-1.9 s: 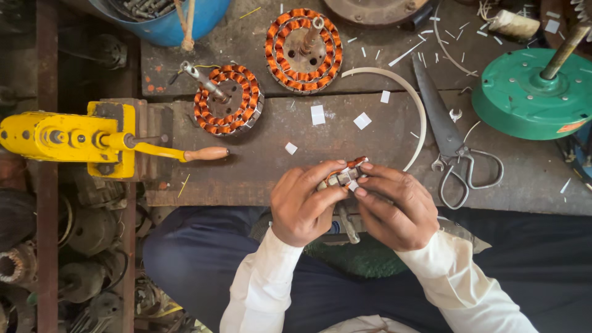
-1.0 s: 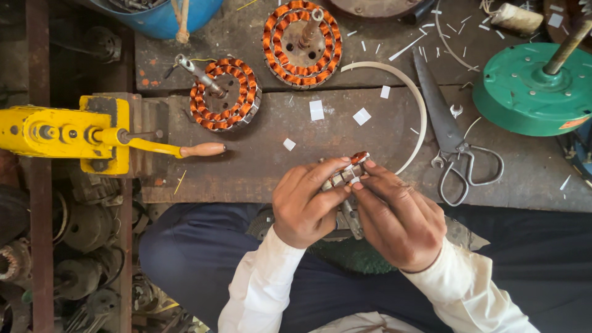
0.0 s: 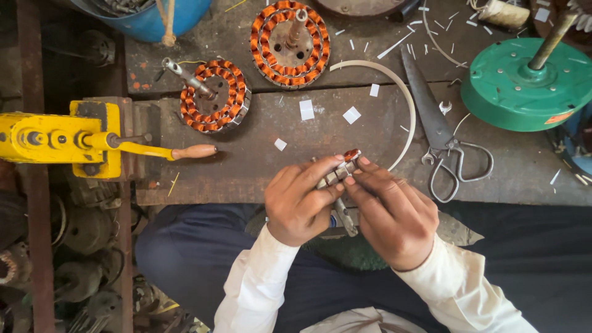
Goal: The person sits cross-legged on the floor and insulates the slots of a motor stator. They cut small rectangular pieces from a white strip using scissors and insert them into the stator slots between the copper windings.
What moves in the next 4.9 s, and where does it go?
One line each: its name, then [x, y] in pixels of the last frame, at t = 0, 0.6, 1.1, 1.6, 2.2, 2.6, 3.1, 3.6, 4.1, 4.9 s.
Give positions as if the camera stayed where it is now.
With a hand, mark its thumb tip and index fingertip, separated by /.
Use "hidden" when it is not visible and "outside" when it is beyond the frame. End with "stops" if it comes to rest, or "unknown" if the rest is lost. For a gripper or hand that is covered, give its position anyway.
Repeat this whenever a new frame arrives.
copper-wound motor stator: [335, 174] [337, 171] [337, 169] [334, 166] [321, 171] [321, 170] [323, 171] [332, 178] [327, 177] [333, 199]
large metal scissors: [439, 135] [439, 135] [439, 135] [439, 135] [439, 135] [439, 135] [439, 135] [439, 135] [439, 135] [432, 125]
small white insulation piece: [346, 174] [350, 174] [348, 176] [347, 169] [332, 172] [334, 172] [336, 173] [342, 176] [336, 178] hidden
left hand: [340, 185]/[330, 188] [330, 182]/[334, 183] [329, 180]/[331, 181] [332, 177]/[330, 181] [339, 181]/[315, 177] [341, 179]/[315, 181] [343, 191]/[318, 178] [341, 183]/[327, 188] [341, 185]/[320, 185] [362, 221]/[349, 213]
right hand: [366, 187]/[352, 177] [359, 182]/[355, 173] [363, 182]/[355, 177] [360, 182]/[355, 170] [338, 177]/[343, 160] [339, 176]/[344, 166] [339, 181]/[345, 163] [354, 171]/[355, 172] [365, 171]/[362, 158] [421, 134]/[440, 115]

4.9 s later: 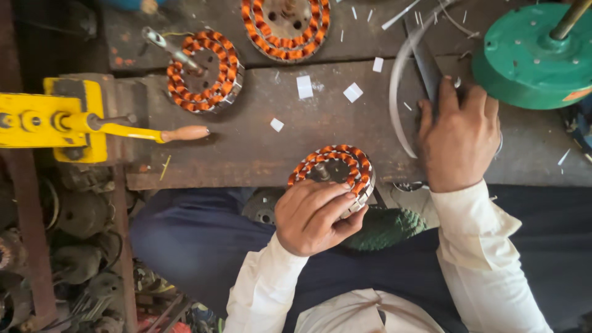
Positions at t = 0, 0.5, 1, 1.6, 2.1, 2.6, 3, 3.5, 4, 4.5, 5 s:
large metal scissors: [437, 97] [439, 100] [541, 138] [476, 266] [438, 269] [439, 269] [436, 275] [431, 255] [464, 280] [470, 300] [430, 274]
left hand: [362, 202]/[349, 194] [364, 208]/[352, 202] [363, 207]/[349, 202] [364, 211]/[352, 205] [362, 208]/[352, 199] [364, 208]/[352, 198] [365, 208]/[356, 201] [362, 204]/[354, 199] [352, 196]/[339, 186] [352, 188]/[328, 168] [345, 181]/[324, 160]
right hand: [425, 108]/[446, 86] [429, 105]/[454, 81] [512, 167]/[529, 149] [491, 282]/[496, 275] [444, 269]/[448, 264] [439, 267]/[446, 265] [443, 284]/[433, 275] [428, 268]/[443, 270] [448, 279]/[465, 271] [462, 308]/[479, 249] [409, 251]/[412, 219]

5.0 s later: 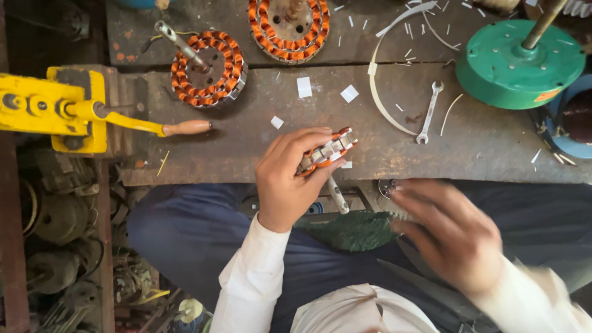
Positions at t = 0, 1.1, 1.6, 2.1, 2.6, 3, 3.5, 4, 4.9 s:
copper-wound motor stator: [326, 153] [315, 154] [316, 152] [318, 150] [317, 140] [308, 135] [310, 140] [317, 134] [340, 128]
left hand: [342, 160]/[325, 137] [335, 157]/[323, 134] [327, 155]/[324, 131] [328, 153]/[326, 129] [336, 142]/[320, 114] [311, 133]/[297, 103] [314, 142]/[312, 118] [320, 141]/[304, 103] [333, 146]/[314, 100]
right hand: [398, 227]/[401, 195] [322, 167]/[339, 142] [322, 159]/[339, 138] [322, 150]/[338, 135] [327, 155]/[337, 124] [363, 153]/[358, 137] [329, 147]/[327, 131] [374, 126]/[378, 98] [374, 129]/[375, 102]

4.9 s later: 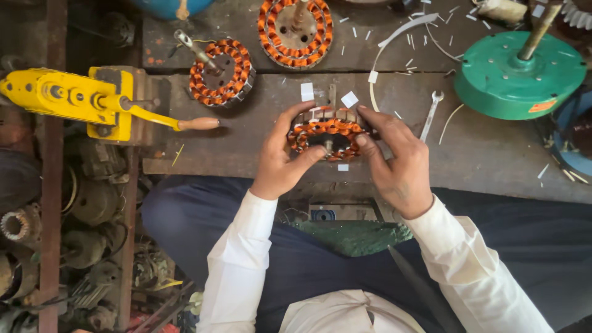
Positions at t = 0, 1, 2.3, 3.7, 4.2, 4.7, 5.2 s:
copper-wound motor stator: [328, 134] [324, 140] [327, 121] [346, 148] stops
large metal scissors: [426, 291] [426, 291] [426, 291] [426, 291] [426, 291] [476, 322] [461, 245]
long white insulation strip: [373, 79] [373, 79] [373, 79] [423, 56] [449, 161] [401, 37] [411, 25]
left hand: [324, 151]/[308, 107] [336, 138]/[316, 104] [340, 133]/[328, 119] [301, 146]/[276, 136] [394, 206]/[395, 197] [359, 83]/[363, 65] [368, 102]/[374, 85]
right hand: [363, 137]/[364, 110] [350, 129]/[348, 114] [360, 130]/[363, 121] [421, 114]/[431, 101] [424, 243]/[432, 212] [476, 319]/[492, 305] [471, 306]/[446, 237]

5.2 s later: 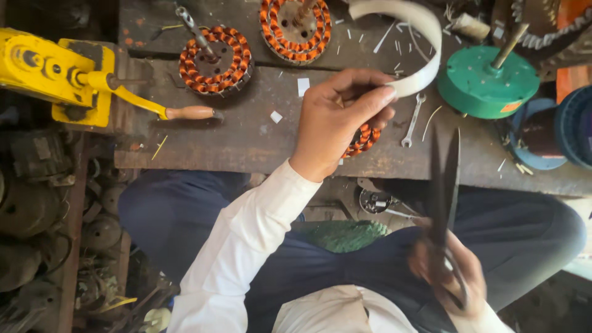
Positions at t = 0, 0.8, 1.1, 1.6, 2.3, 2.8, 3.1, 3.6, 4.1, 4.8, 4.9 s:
large metal scissors: [440, 231] [396, 159] [397, 157] [396, 163] [396, 164] [393, 165] [395, 164] [389, 167] [389, 167] [426, 136] [432, 96]
long white insulation strip: [430, 28] [438, 62] [432, 59] [405, 85] stops
small white insulation piece: hidden hidden [382, 81] [385, 85] [388, 89] [385, 89] [376, 87] [380, 87] [380, 89] [358, 69] [336, 59]
left hand: [383, 93]/[387, 80] [378, 93]/[379, 77] [376, 84]/[377, 71] [379, 90]/[382, 66] [382, 96]/[382, 79] [378, 97]/[374, 85] [375, 96]/[374, 74] [371, 95]/[371, 78] [375, 99]/[374, 82] [349, 84]/[346, 67] [329, 77]/[324, 57]
right hand: [452, 283]/[423, 228] [380, 205]/[379, 157] [380, 196]/[381, 154] [382, 209]/[379, 161] [379, 207]/[379, 164] [373, 204]/[377, 162] [376, 209]/[381, 161] [380, 211]/[374, 164] [371, 210]/[373, 165] [405, 173]/[431, 132] [426, 141]/[455, 98]

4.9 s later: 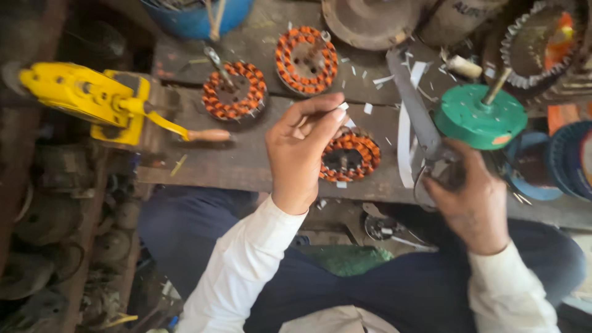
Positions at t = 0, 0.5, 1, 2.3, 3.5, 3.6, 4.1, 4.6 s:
large metal scissors: [427, 139] [410, 146] [415, 125] stops
small white insulation piece: [342, 107] [330, 123] [369, 148] [373, 171] [364, 167] [364, 167] [375, 169] [390, 147]
left hand: [336, 121]/[333, 105] [322, 127]/[322, 116] [359, 155]/[361, 145] [367, 170]/[364, 163] [354, 163]/[355, 161] [357, 163]/[358, 160] [360, 167]/[363, 160] [356, 165]/[345, 144]
right hand: [426, 177]/[451, 140] [414, 176]/[428, 156] [374, 157]/[378, 143] [373, 188]/[384, 168] [367, 181]/[376, 160] [367, 172]/[375, 162] [374, 174]/[387, 159] [397, 148]/[392, 139]

